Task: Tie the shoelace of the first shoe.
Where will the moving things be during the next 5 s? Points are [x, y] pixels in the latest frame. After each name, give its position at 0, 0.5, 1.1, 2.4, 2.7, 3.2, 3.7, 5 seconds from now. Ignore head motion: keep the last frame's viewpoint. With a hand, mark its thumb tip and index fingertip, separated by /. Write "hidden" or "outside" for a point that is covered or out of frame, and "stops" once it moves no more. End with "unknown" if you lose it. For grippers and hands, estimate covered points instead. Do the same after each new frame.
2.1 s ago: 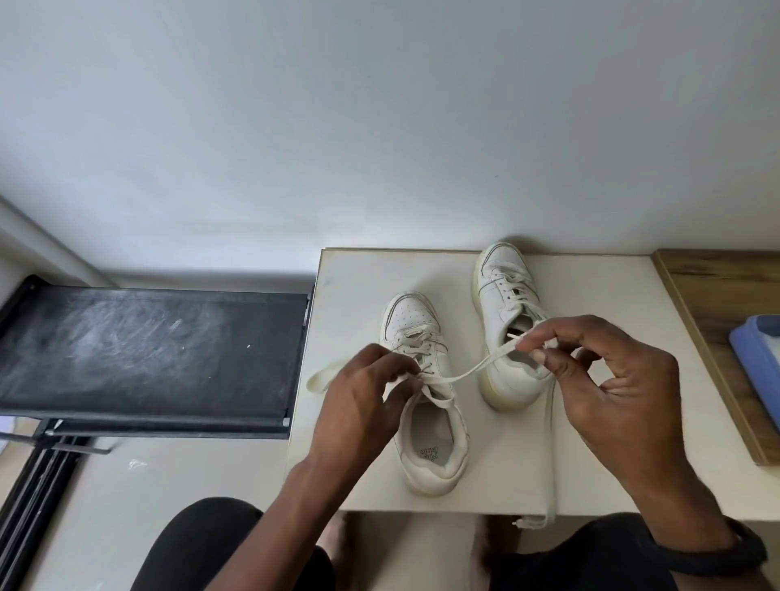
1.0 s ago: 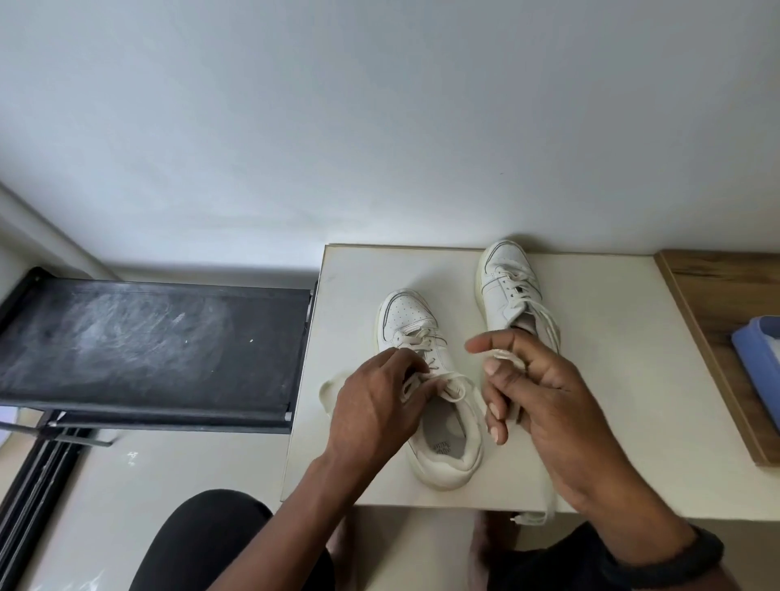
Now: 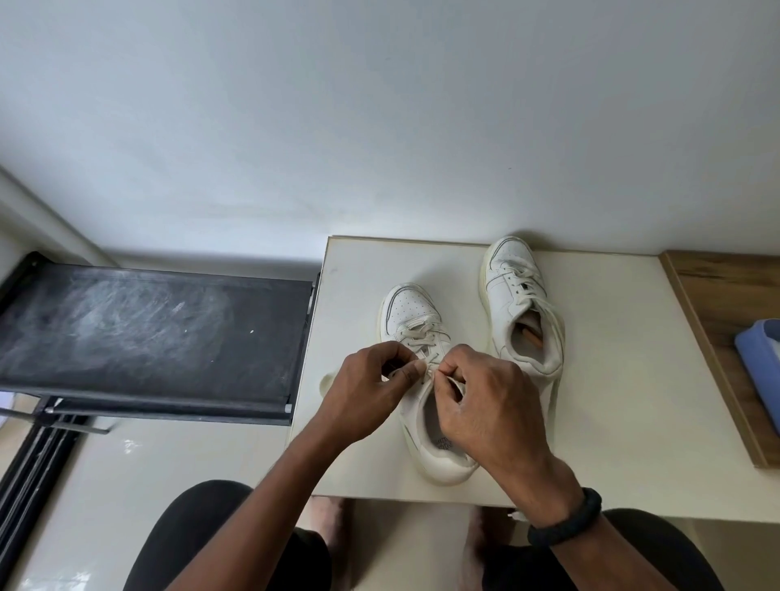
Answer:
left hand: [420, 361]/[418, 375] [417, 363]/[423, 370] [421, 351]/[426, 367] [419, 360]/[423, 367] [422, 353]/[426, 371] [406, 347]/[420, 361] [365, 328]/[381, 338] [411, 373]/[417, 366]
right hand: [440, 372]/[447, 381] [435, 373]/[445, 381] [437, 373]/[434, 374] [429, 370]/[437, 371] [431, 370]/[435, 371] [430, 363]/[434, 364] [428, 371]/[435, 368] [438, 395]/[430, 362]

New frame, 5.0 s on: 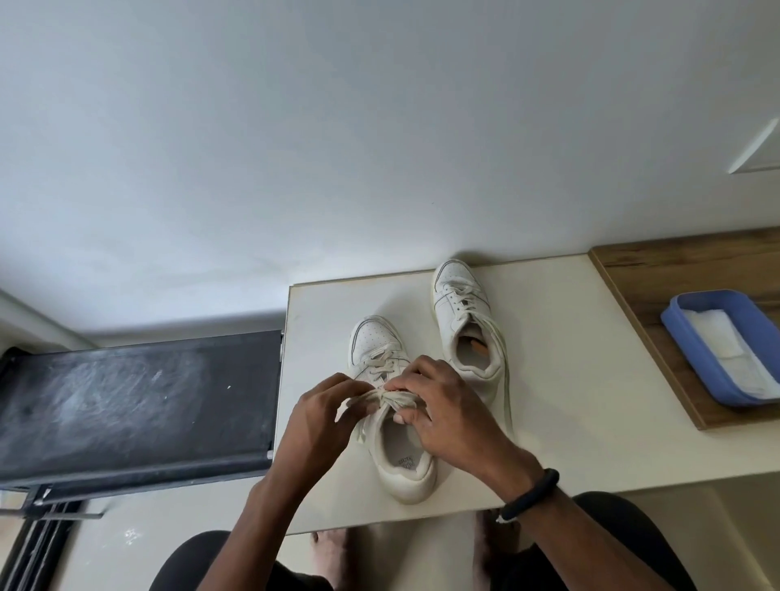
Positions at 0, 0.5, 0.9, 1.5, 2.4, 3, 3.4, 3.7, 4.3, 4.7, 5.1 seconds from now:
left hand: [371, 398]/[375, 391] [365, 395]/[368, 392] [373, 390]/[374, 394] [363, 398]/[370, 390] [333, 413]/[332, 417] [363, 438]/[358, 437] [294, 415]/[285, 422] [328, 401]/[293, 415] [315, 387]/[301, 372] [319, 365]/[327, 361] [348, 403]/[365, 400]
right hand: [395, 414]/[385, 385] [409, 391]/[395, 389] [410, 391]/[397, 391] [409, 392]/[398, 390] [414, 382]/[400, 380] [412, 383]/[401, 382] [412, 384]/[401, 382] [412, 385]/[401, 383] [411, 385]/[401, 383] [410, 383]/[400, 381] [394, 388]/[381, 361]

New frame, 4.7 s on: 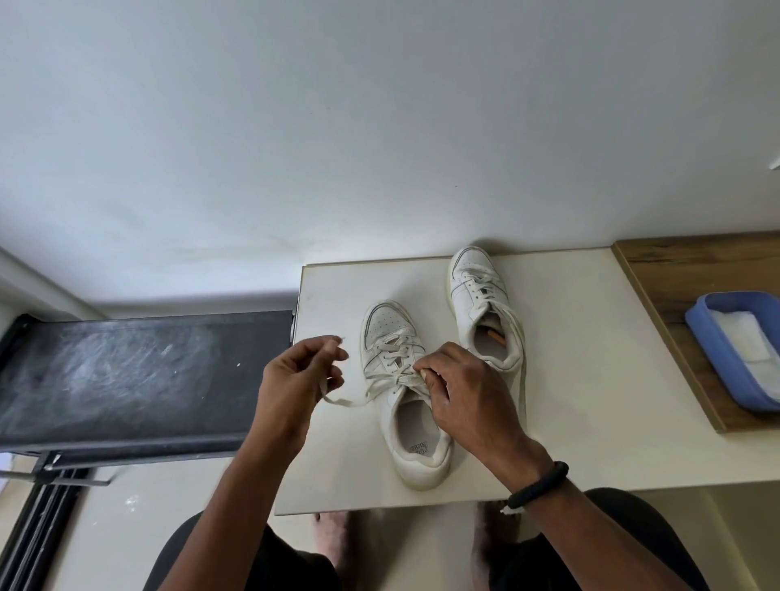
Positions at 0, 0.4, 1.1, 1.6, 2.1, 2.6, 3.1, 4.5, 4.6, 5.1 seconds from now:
left hand: [334, 348]/[342, 344] [363, 387]/[380, 385] [370, 388]/[388, 386] [373, 382]/[380, 380] [377, 378]/[386, 377] [384, 376]/[382, 375] [382, 374]/[377, 371] [385, 372]/[380, 367] [386, 375]/[381, 368] [383, 378]/[386, 362]
right hand: [426, 370]/[415, 368] [410, 374]/[399, 347] [394, 383]/[397, 384] [397, 384]/[402, 373] [409, 376]/[399, 367] [407, 374]/[403, 369] [407, 372]/[404, 369] [406, 373]/[395, 374] [400, 373]/[396, 373] [415, 372]/[405, 373]

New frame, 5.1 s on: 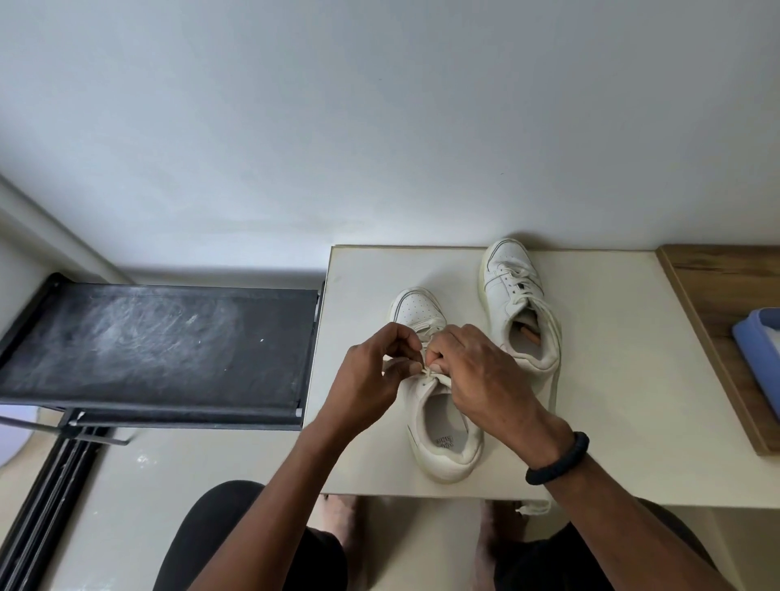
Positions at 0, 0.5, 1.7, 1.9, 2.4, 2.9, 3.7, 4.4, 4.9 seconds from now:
white lace-up sneaker: [435, 385] [435, 389] [437, 390] [440, 390] [440, 390] [435, 390] [418, 388] stops
left hand: [412, 367]/[418, 351] [420, 368]/[416, 345] [423, 380]/[431, 331] [422, 378]/[438, 362] [423, 373]/[433, 363] [421, 371]/[427, 362] [372, 363]/[392, 349] [406, 369]/[430, 358] [401, 370]/[415, 360]
right hand: [445, 363]/[437, 364] [438, 364]/[435, 366] [467, 391]/[473, 394] [479, 396]/[488, 397] [498, 395]/[505, 397] [452, 392]/[444, 371] [467, 371]/[449, 357] [456, 382]/[465, 394] [477, 380]/[484, 391]

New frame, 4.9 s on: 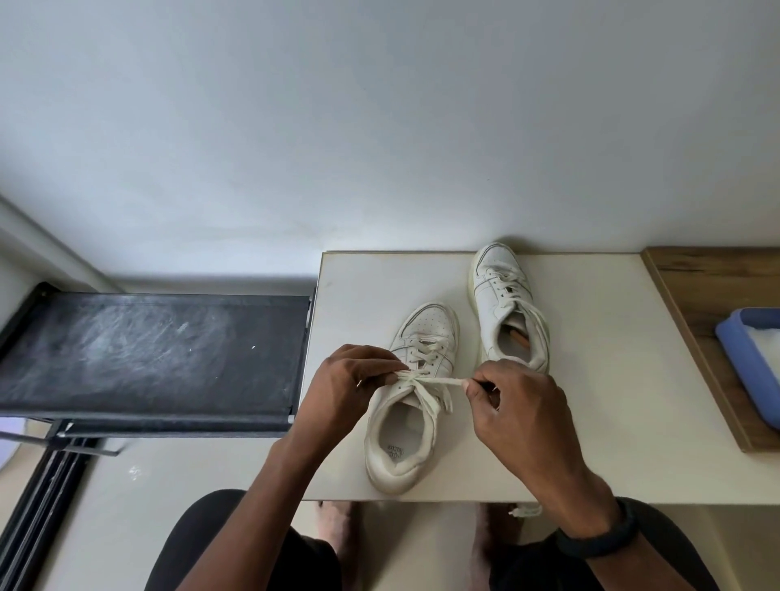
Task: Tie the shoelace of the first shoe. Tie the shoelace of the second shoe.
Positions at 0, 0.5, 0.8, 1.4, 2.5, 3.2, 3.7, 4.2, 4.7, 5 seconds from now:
white lace-up sneaker: [412, 397] [413, 397] [412, 397] [410, 398] [399, 365] [385, 346] stops
white lace-up sneaker: [509, 320] [509, 320] [509, 320] [509, 320] [509, 320] [514, 318] [513, 367] [480, 378] stops
left hand: [392, 375]/[406, 365] [434, 402]/[429, 372] [419, 396]/[406, 340] [409, 379]/[405, 376] [397, 372]/[383, 338] [511, 366]/[517, 333] [555, 444]/[508, 411] [527, 467]/[492, 409] [477, 381]/[475, 340] [489, 380]/[484, 365]
right hand: [467, 383]/[473, 394] [480, 377]/[482, 391] [471, 395]/[468, 396] [438, 391]/[423, 374] [407, 366]/[420, 333] [539, 325]/[556, 312] [537, 378]/[551, 388] [501, 388]/[514, 380] [499, 378]/[504, 357] [507, 376]/[509, 364]

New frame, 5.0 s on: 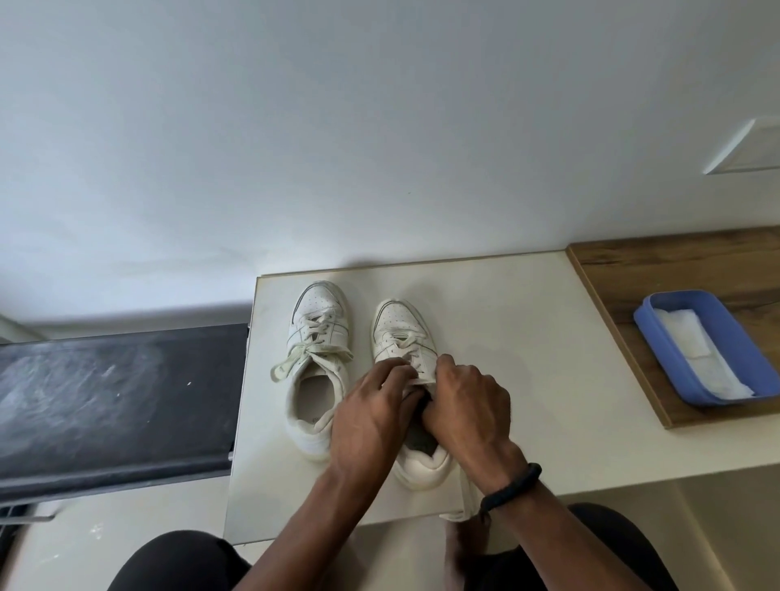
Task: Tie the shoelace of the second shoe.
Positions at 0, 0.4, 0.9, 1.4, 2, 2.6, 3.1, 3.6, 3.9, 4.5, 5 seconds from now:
small orange-brown stick: hidden hidden hidden hidden hidden hidden hidden hidden hidden [615, 342] [711, 328]
left hand: [419, 391]/[415, 376] [369, 359]/[371, 366] [128, 330]/[191, 341] [51, 366]/[59, 372] [407, 402]/[388, 389] [409, 397]/[381, 402] [402, 393]/[380, 411] [391, 397]/[378, 412] [394, 392]/[374, 417] [411, 403]/[379, 413] [412, 404]/[419, 377]
right hand: [439, 385]/[441, 372] [438, 398]/[435, 379] [433, 392]/[434, 384] [433, 403]/[430, 390] [526, 333]/[537, 327] [445, 383]/[445, 383] [407, 419]/[413, 422] [407, 410]/[403, 410] [403, 397]/[407, 389] [617, 344]/[608, 340] [712, 328]/[698, 327]

